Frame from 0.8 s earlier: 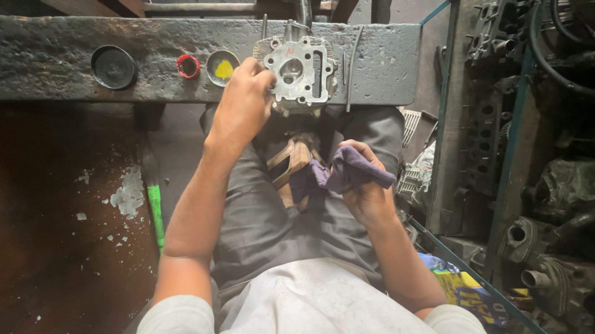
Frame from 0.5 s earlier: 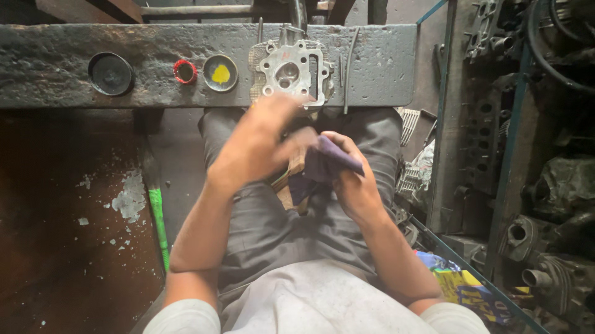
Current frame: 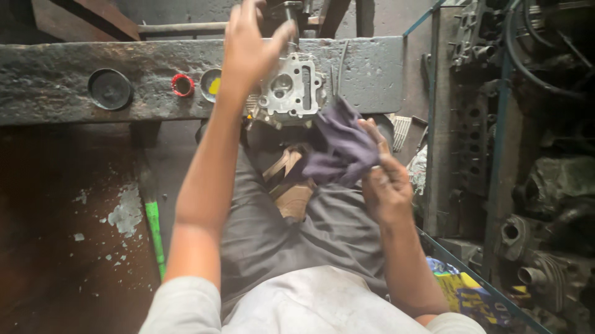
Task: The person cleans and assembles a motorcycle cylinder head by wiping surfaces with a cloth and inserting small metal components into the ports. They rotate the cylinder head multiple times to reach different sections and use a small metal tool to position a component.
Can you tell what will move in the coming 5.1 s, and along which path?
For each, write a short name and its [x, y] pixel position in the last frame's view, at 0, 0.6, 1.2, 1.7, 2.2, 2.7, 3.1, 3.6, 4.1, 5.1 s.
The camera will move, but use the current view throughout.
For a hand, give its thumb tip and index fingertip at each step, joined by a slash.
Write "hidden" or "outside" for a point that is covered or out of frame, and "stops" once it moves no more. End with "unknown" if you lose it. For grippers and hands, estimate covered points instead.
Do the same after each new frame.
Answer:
metal cylinder head with intake pipe: [288, 83] [280, 77] [273, 91] [274, 87] [272, 84] [275, 90] [274, 89] [272, 85] [274, 88] [276, 82]
purple cloth: [342, 145] [338, 158] [319, 107] [300, 147] [287, 113] [314, 166] [321, 165] [320, 104] [314, 159] [296, 126]
left hand: [291, 32]/[260, 3] outside [278, 42]/[274, 38] [279, 42]/[276, 39] [277, 41]/[274, 38] [278, 41]/[274, 38] [278, 41]/[273, 40] [277, 40]/[272, 39] [274, 44]/[270, 42] [277, 40]/[273, 37]
right hand: [375, 175]/[369, 164] [341, 159]/[338, 141] [295, 124]/[295, 117] [290, 133]/[283, 130] [289, 111]/[286, 106] [303, 180]/[310, 151] [324, 150]/[312, 147] [288, 122]/[292, 118] [316, 136]/[297, 132] [286, 125]/[284, 125]

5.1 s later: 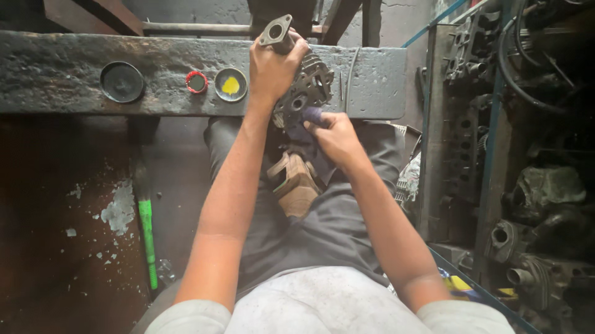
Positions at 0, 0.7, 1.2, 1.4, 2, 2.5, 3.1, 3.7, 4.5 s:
metal cylinder head with intake pipe: [301, 86] [300, 87] [303, 87] [299, 91] [298, 87] [304, 82] [295, 64] [294, 72] [307, 78]
purple cloth: [305, 130] [297, 137] [299, 113] [337, 120] [391, 110] [355, 94] stops
left hand: [302, 45]/[298, 42] [303, 48]/[299, 46] [302, 50]/[298, 46] [301, 50]/[297, 48] [300, 34]/[297, 41] [305, 37]/[294, 49] [282, 48]/[281, 49] [281, 58]/[275, 63] [295, 51]/[288, 59]
right hand: [303, 129]/[300, 129] [298, 115]/[291, 114] [300, 119]/[306, 117] [303, 128]/[303, 126] [385, 99]/[385, 93] [327, 151]/[335, 155] [278, 128]/[284, 133] [286, 105]/[290, 113] [293, 122]/[290, 129]

